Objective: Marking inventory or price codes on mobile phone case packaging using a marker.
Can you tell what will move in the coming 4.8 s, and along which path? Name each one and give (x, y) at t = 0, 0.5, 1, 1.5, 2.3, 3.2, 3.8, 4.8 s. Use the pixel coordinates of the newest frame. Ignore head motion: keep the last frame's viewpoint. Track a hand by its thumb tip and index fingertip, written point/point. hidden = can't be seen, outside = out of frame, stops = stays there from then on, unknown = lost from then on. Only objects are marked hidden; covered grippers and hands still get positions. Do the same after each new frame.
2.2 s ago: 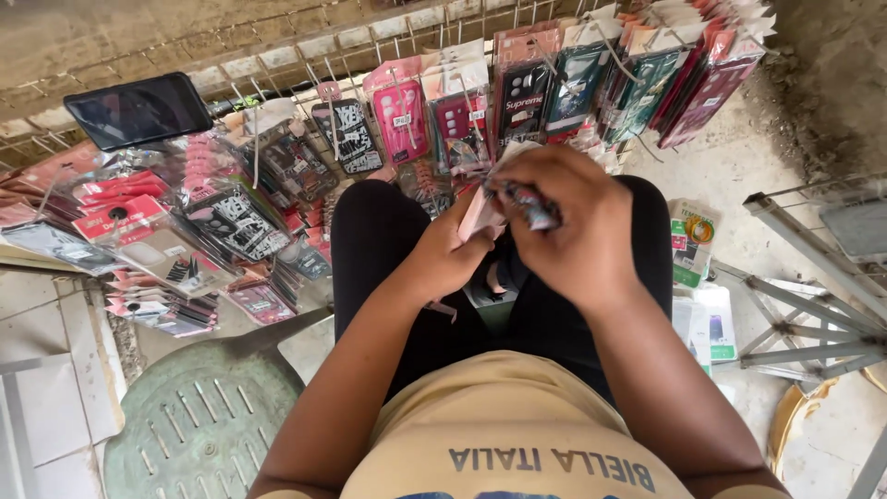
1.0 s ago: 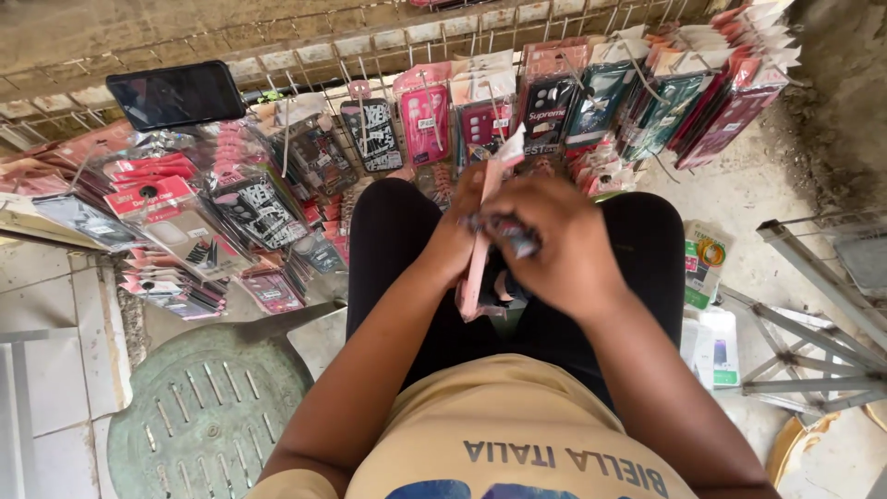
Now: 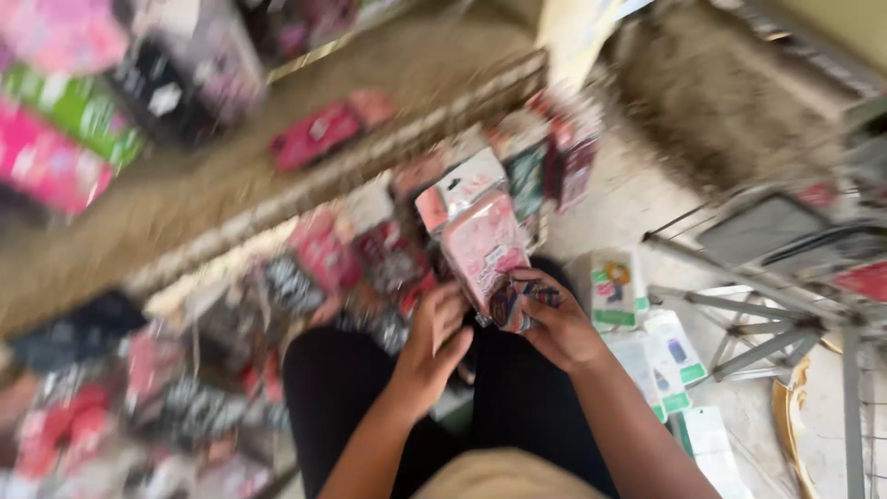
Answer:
light pink patterned phone case in packaging: (478, 236) (602, 173) (581, 194) (588, 164) stops
hot pink phone case in packaging: (327, 130) (327, 130) (327, 130) (327, 130) (339, 132) (353, 310) (360, 313) (382, 339)
small crumpled patterned cloth: (521, 298) (622, 222) (598, 233) (530, 248) (467, 266) (475, 284) (405, 401) (421, 358)
left hand: (468, 331)/(454, 286) (514, 379)/(522, 373) (505, 391)/(516, 383) (499, 335)/(514, 329) (319, 172)/(305, 141) (367, 314)/(354, 295) (324, 317)/(366, 300) (348, 328)/(378, 306)
right hand: (524, 302)/(517, 274) (621, 219)/(619, 200) (601, 229)/(599, 214) (515, 256)/(519, 242) (458, 275)/(459, 261) (456, 299)/(461, 279) (395, 403)/(384, 378) (396, 377)/(397, 358)

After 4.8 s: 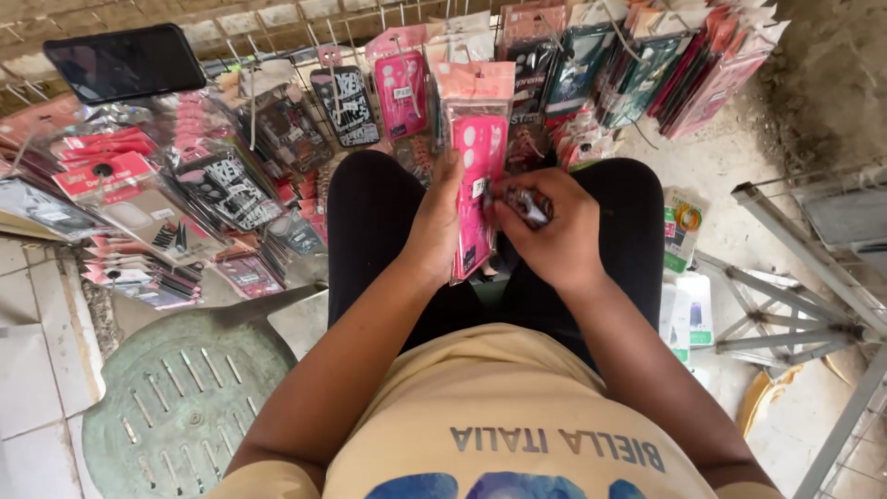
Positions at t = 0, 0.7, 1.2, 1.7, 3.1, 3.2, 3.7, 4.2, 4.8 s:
hot pink phone case in packaging: (474, 177) (485, 194) (487, 205) (502, 212) (459, 231) (455, 227) (441, 175) (487, 202) (446, 184)
small crumpled patterned cloth: (524, 205) (534, 192) (549, 182) (582, 173) (484, 172) (465, 221) (505, 231) (526, 181) (521, 216)
left hand: (451, 147)/(478, 142) (493, 219)/(494, 171) (490, 249)/(501, 191) (495, 234)/(502, 201) (453, 166)/(467, 195) (456, 157)/(461, 166) (433, 140)/(444, 150) (483, 178)/(498, 168) (438, 144)/(453, 143)
right hand: (489, 216)/(497, 196) (509, 176)/(522, 160) (521, 180)/(526, 159) (564, 163)/(567, 165) (468, 174)/(456, 158) (460, 219)/(447, 205) (482, 241)/(481, 224) (502, 168)/(503, 150) (493, 224)/(494, 207)

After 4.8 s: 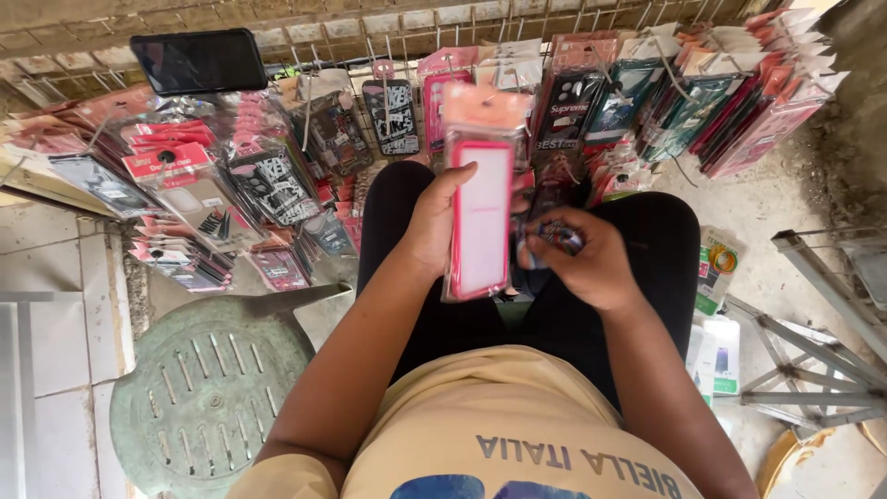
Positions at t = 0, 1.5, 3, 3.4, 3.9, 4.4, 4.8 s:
hot pink phone case in packaging: (481, 201) (777, 160) (763, 133) stops
small crumpled patterned cloth: (552, 238) (758, 223) (661, 186) (665, 191) (667, 190) (660, 184) (660, 180)
left hand: (479, 162)/(492, 162) (514, 316)/(538, 284) unknown
right hand: (523, 244)/(526, 227) (749, 220)/(756, 199) (646, 187)/(656, 169) (650, 193)/(660, 177) (651, 190)/(662, 175) (645, 184)/(656, 166) (645, 179)/(654, 162)

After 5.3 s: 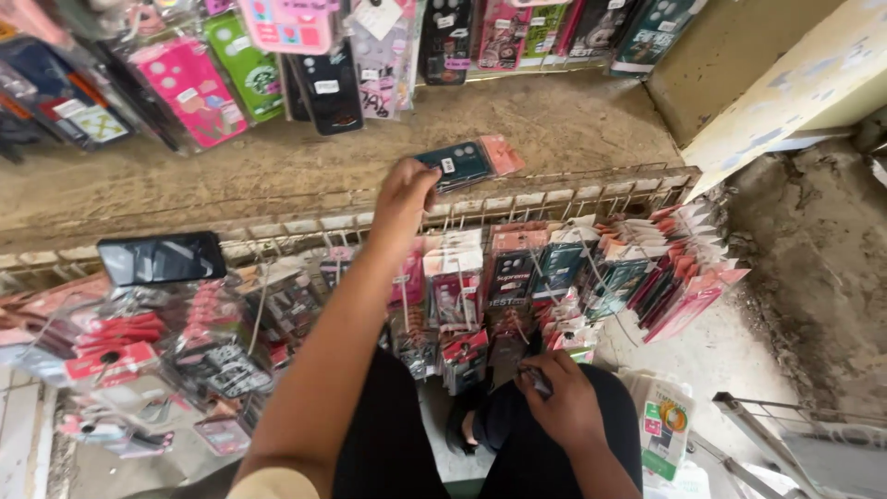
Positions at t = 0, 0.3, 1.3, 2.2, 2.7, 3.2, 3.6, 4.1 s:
dark teal phone case in packaging: (463, 164) (458, 168) (456, 284) (433, 341) (451, 364) (462, 383) (464, 371) (464, 401)
small crumpled patterned cloth: (535, 381) (532, 372) (536, 378) (441, 494) (470, 470) (487, 453) (462, 492) (498, 445)
left hand: (427, 175)/(427, 184) (436, 179)/(427, 154) (450, 330)/(446, 302) (378, 398)/(422, 366) (402, 387)/(426, 368) (417, 430)/(437, 385) (429, 425)/(450, 395) (441, 459)/(462, 409)
right hand: (524, 379)/(525, 364) (522, 372)/(522, 358) (520, 374)/(525, 363) (423, 491)/(427, 458) (438, 479)/(447, 451) (455, 466)/(460, 441) (438, 474)/(447, 448) (467, 447)/(474, 430)

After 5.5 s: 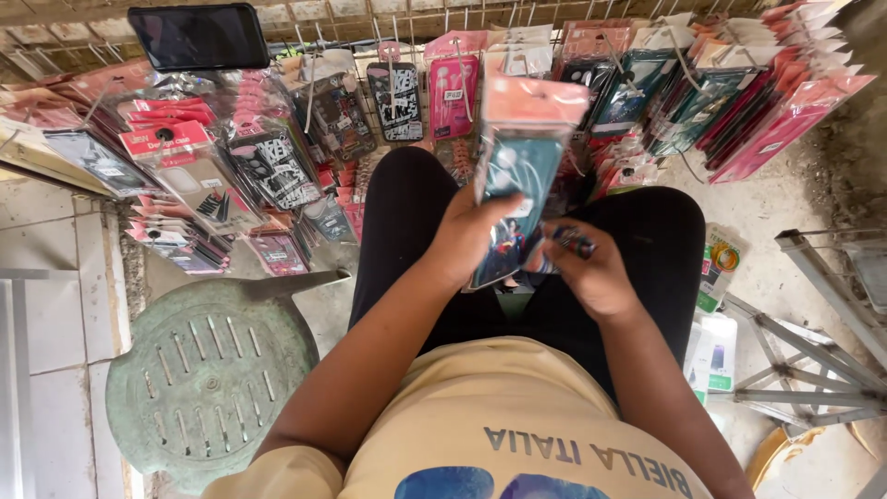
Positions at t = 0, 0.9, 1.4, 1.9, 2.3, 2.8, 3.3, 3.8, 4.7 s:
dark teal phone case in packaging: (516, 187) (490, 178) (532, 202) (492, 205) (487, 228) (515, 176) (814, 146) (754, 161) (778, 138)
small crumpled patterned cloth: (568, 243) (531, 275) (612, 181) (559, 240) (534, 213) (595, 285) (822, 182) (768, 183) (746, 182)
left hand: (525, 202)/(530, 176) (516, 167)/(481, 153) (530, 225)/(528, 193) (504, 165)/(503, 171) (493, 175)/(487, 165) (513, 156)/(495, 134) (633, 303)/(654, 275) (571, 325)/(594, 307) (618, 301)/(630, 297)
right hand: (538, 246)/(543, 229) (523, 278)/(515, 261) (578, 180)/(576, 165) (535, 241)/(533, 225) (513, 210)/(513, 192) (580, 297)/(568, 257) (794, 187)/(808, 168) (758, 182)/(757, 172) (730, 178)/(746, 172)

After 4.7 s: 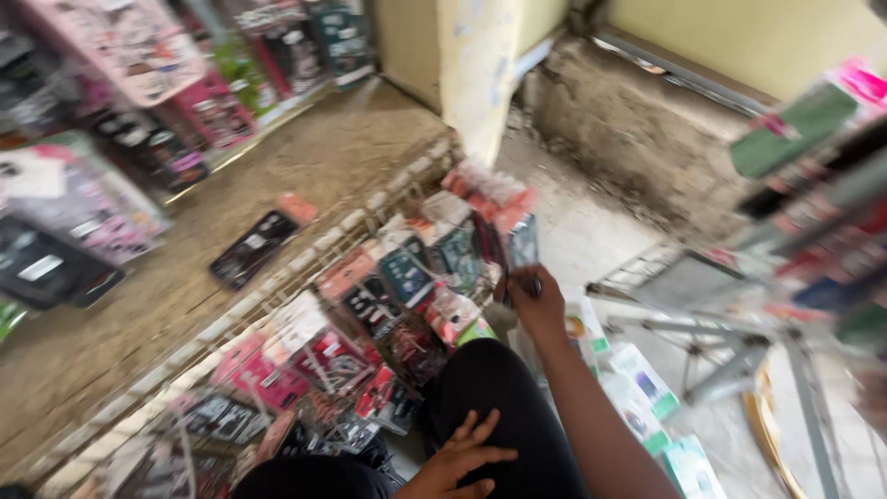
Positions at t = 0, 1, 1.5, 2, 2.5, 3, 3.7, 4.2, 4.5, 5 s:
black phone case in packaging: (259, 244) (271, 243) (257, 197) (288, 391) (293, 467) (298, 488) (333, 491) outside (316, 497) (367, 481)
small crumpled patterned cloth: (524, 287) (430, 367) (431, 361) (439, 365) outside outside (381, 496) (380, 484) outside outside
left hand: (492, 484)/(506, 457) (274, 269)/(236, 255) (238, 232)/(243, 222) (308, 432)/(307, 400) (283, 488)/(316, 430) outside/(305, 450) outside/(336, 461) outside/(308, 464) outside/(295, 474) outside/(334, 447)
right hand: (512, 292)/(518, 280) (424, 373)/(416, 357) (425, 369)/(420, 355) (430, 373)/(430, 349) outside/(330, 496) outside outside/(353, 491) outside/(358, 487) outside outside

